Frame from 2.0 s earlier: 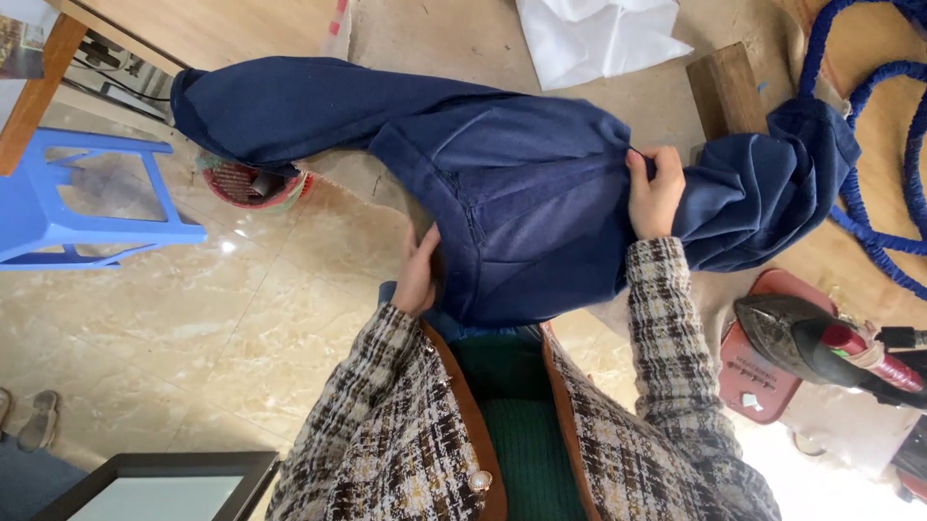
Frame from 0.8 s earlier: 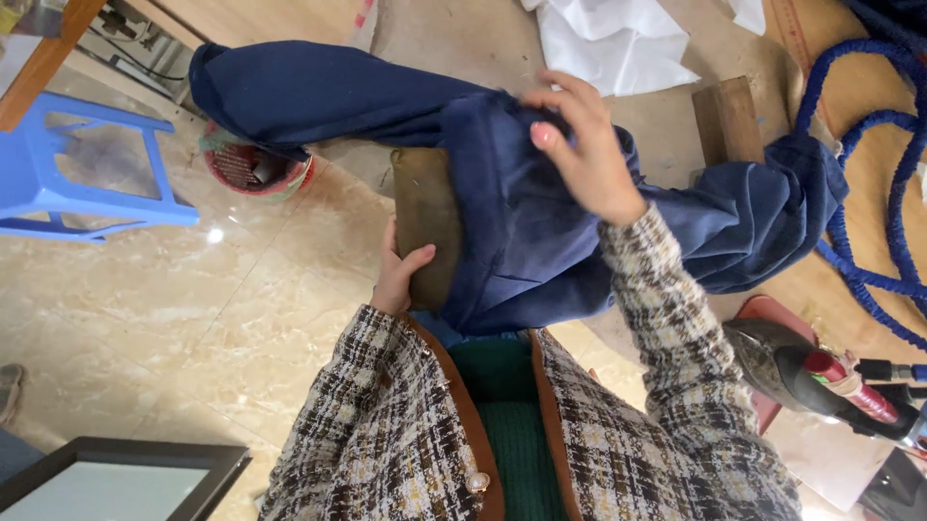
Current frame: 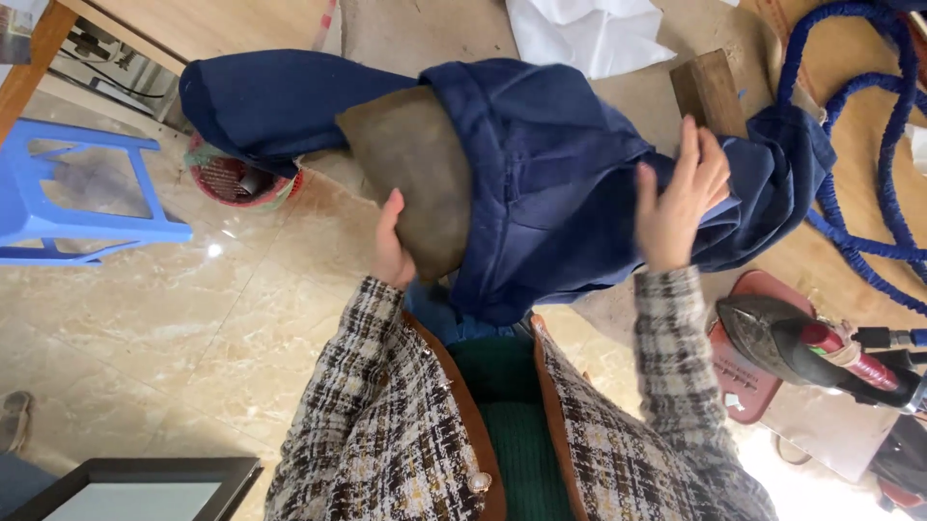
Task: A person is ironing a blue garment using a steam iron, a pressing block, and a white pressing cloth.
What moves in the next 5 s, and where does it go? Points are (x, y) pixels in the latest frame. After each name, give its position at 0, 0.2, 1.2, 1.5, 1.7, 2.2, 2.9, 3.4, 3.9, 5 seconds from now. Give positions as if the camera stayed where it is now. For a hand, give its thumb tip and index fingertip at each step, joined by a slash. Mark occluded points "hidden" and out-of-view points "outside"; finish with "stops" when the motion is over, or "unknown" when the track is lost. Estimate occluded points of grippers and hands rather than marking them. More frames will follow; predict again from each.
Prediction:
navy blue trousers: (550, 181) (562, 175) (566, 191) (561, 187) (563, 184) (563, 186) (561, 179) (556, 179) (536, 186) (557, 191)
brown padded pressing block: (417, 174) (443, 162) (439, 160) (439, 160) (439, 160) (439, 160) (443, 170) (421, 186) (392, 189) (427, 198)
left hand: (399, 184)/(417, 175) (428, 167)/(379, 158) (473, 286)/(498, 267) (501, 270)/(513, 243) (515, 244)/(523, 205) (513, 249)/(517, 205) (448, 184)/(421, 173) (414, 207)/(423, 201) (388, 210)/(407, 198) (393, 211)/(418, 205)
right hand: (640, 164)/(679, 127) (530, 220)/(521, 198) (527, 196)/(516, 158) (548, 186)/(549, 140) (549, 179)/(543, 138) (553, 183)/(549, 139) (488, 270)/(489, 245) (481, 282)/(489, 268) (467, 340)/(466, 321) (627, 203)/(627, 206)

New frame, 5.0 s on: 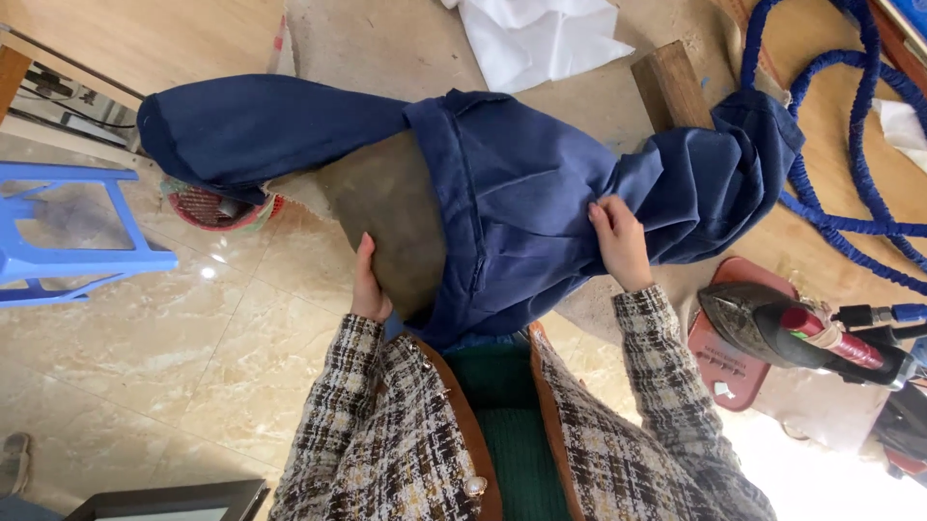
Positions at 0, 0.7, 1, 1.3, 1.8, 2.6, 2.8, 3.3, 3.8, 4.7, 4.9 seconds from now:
steam iron with red handle: (786, 333) (786, 333) (786, 333) (786, 333) (778, 327) (675, 233) (607, 187) (564, 184) (584, 188) (643, 199) (611, 159)
left hand: (365, 229)/(391, 220) (489, 232)/(470, 153) (488, 236)/(461, 150) (489, 222)/(461, 147) (544, 215)/(546, 149) (476, 224)/(465, 150) (475, 227)/(463, 149) (470, 219)/(456, 142) (442, 167)/(450, 134) stops
right hand: (597, 204)/(599, 206) (516, 225)/(546, 148) (526, 232)/(546, 151) (591, 231)/(624, 171) (771, 338)/(801, 302) (682, 208)/(702, 184) (605, 163)/(637, 144) (547, 195)/(574, 160) (569, 196)/(597, 166) (644, 149)/(682, 138) (612, 104)/(651, 100)

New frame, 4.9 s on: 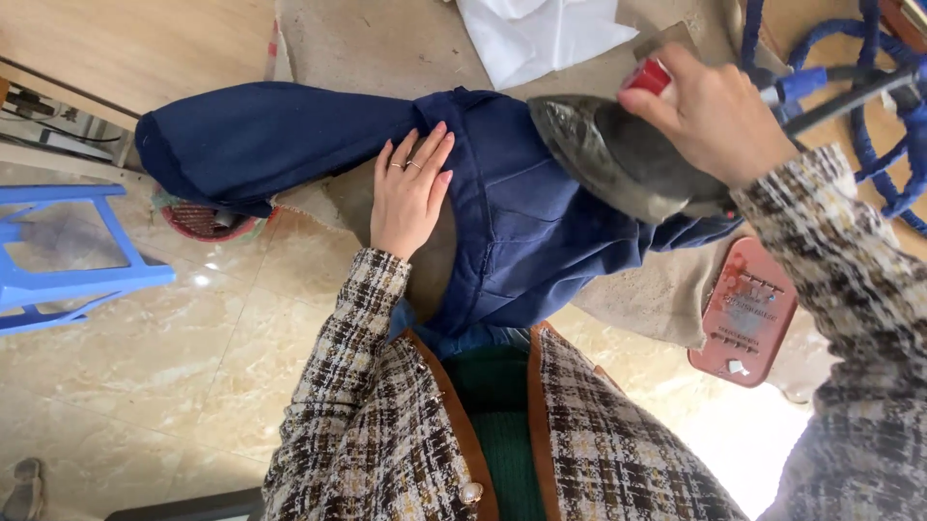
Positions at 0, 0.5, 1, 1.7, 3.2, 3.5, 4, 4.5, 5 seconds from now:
navy blue trousers: (514, 188) (514, 188) (514, 188) (514, 188) (514, 188) (514, 188) (514, 188) (528, 178) (597, 52)
brown padded pressing block: (394, 229) (394, 229) (394, 229) (394, 229) (394, 229) (394, 229) (394, 229) (399, 218) (458, 161)
steam iron with red handle: (630, 152) (592, 149) (634, 167) (669, 187) (806, 291) (835, 305) (848, 317) stops
left hand: (449, 170)/(452, 134) (449, 168)/(454, 133) (448, 166)/(454, 133) (475, 191)/(453, 134) (439, 164)/(448, 130) (436, 166)/(445, 130) (364, 223)/(323, 211) (395, 235)/(400, 224) (489, 251)/(481, 224)
right hand: (626, 94)/(664, 87) (598, 124)/(634, 108) (626, 163)/(661, 141) (659, 164)/(693, 127) (783, 250)/(788, 269) (806, 268)/(808, 291) (760, 221)/(768, 199) (598, 146)/(595, 141) outside

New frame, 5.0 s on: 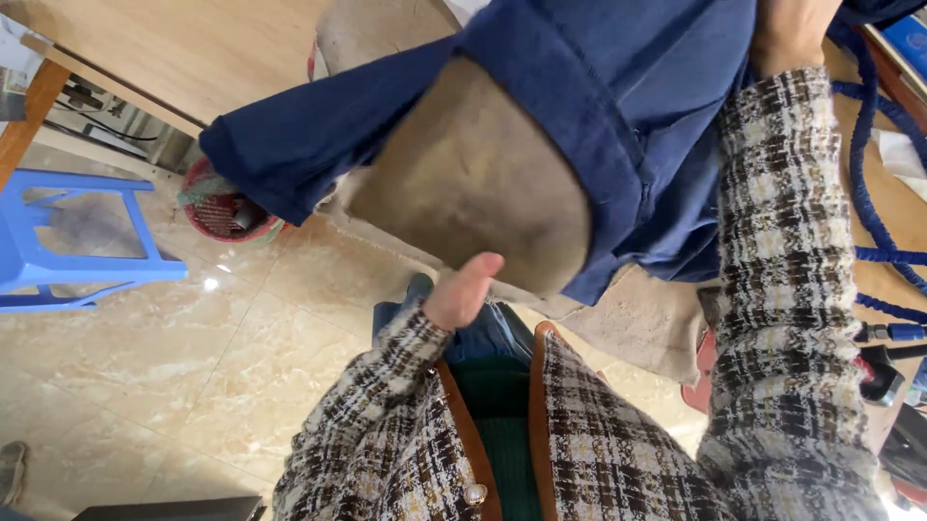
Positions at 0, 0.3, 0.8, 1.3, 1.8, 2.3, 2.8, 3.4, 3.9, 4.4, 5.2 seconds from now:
navy blue trousers: (608, 94) (566, 120) (562, 131) (554, 139) (547, 133) (555, 133) stops
brown padded pressing block: (471, 181) (509, 225) (511, 234) stops
white pressing cloth: (466, 9) (466, 9) (466, 9) (466, 9) (466, 9) (466, 9) (466, 9) outside outside (464, 221) (533, 231)
left hand: (493, 270)/(487, 244) (522, 261)/(532, 243) (495, 226)/(515, 217) (438, 194)/(466, 172) (467, 184)/(473, 173) (496, 179)/(511, 143) (484, 184)/(487, 149) (440, 16)/(447, 12) outside (480, 302)/(483, 282) (477, 137)/(490, 96)
right hand: (687, 23)/(682, 33) (679, 34)/(688, 18) (586, 207)/(596, 175) (595, 217)/(606, 181) (599, 216)/(609, 179) (529, 218)/(558, 171) (530, 216)/(563, 171) (555, 226)/(584, 178) (598, 255)/(641, 219) (529, 290)/(525, 280) (644, 191)/(651, 179)

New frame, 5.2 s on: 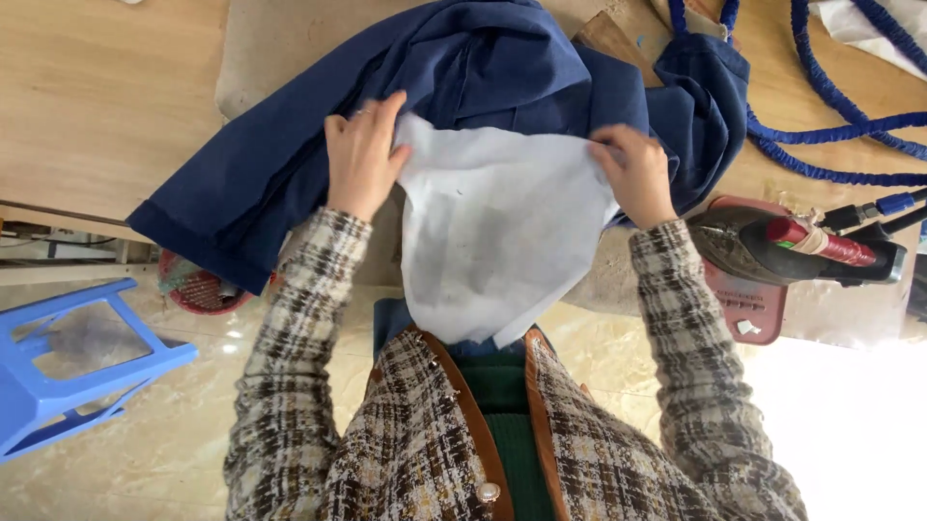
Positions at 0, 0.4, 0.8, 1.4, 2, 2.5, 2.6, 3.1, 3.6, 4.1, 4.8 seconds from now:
steam iron with red handle: (775, 245) (775, 245) (775, 245) (768, 245) (572, 208) (565, 221) (572, 221) (577, 222) (572, 219) (492, 184) (484, 175)
white pressing cloth: (495, 224) (506, 220) (511, 216) (511, 211) (486, 213) (477, 192) (474, 199) (446, 199) stops
left hand: (410, 150)/(407, 108) (495, 221)/(507, 172) (472, 188)/(443, 145) (509, 206)/(502, 158) (405, 196)/(399, 200) (488, 267)/(478, 255) (461, 240)/(463, 237) (403, 187)/(399, 182) (391, 172)/(388, 179) (384, 191)/(376, 180) (378, 188)/(362, 181)
right hand: (591, 149)/(595, 135) (494, 223)/(501, 171) (558, 224)/(565, 178) (785, 253)/(803, 246) (579, 193)/(610, 169) (539, 191)/(586, 184) (550, 194)/(593, 189) (555, 203)/(596, 190) (549, 206)/(593, 194) (469, 171)/(516, 150) (460, 155)/(506, 140)

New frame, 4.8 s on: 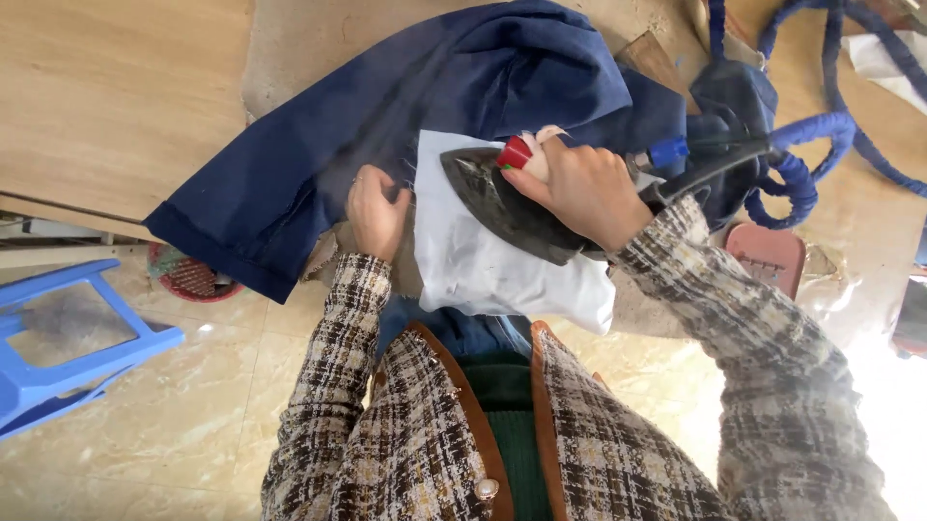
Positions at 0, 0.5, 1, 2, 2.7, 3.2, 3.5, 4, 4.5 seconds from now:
steam iron with red handle: (524, 195) (581, 221) (514, 207) (546, 207) (560, 243) (722, 293) (782, 277) (789, 281) (804, 289)
white pressing cloth: (507, 239) (507, 239) (507, 239) (507, 239) (507, 239) (562, 241) (625, 263) hidden hidden
left hand: (402, 192)/(387, 185) (399, 190)/(382, 187) (397, 189)/(372, 187) (380, 190)/(362, 186) (396, 208)/(390, 204) (432, 215)/(422, 219) (430, 133)/(425, 150) (340, 3)/outside (533, 251)/(535, 193)
right hand: (508, 178)/(552, 164) (568, 203)/(613, 199) (493, 211)/(534, 188) (530, 198)/(571, 177) (557, 255)/(577, 241) (739, 297)/(740, 270) (803, 282)/(819, 289) (780, 290)/(817, 250) (556, 282)/(566, 232)

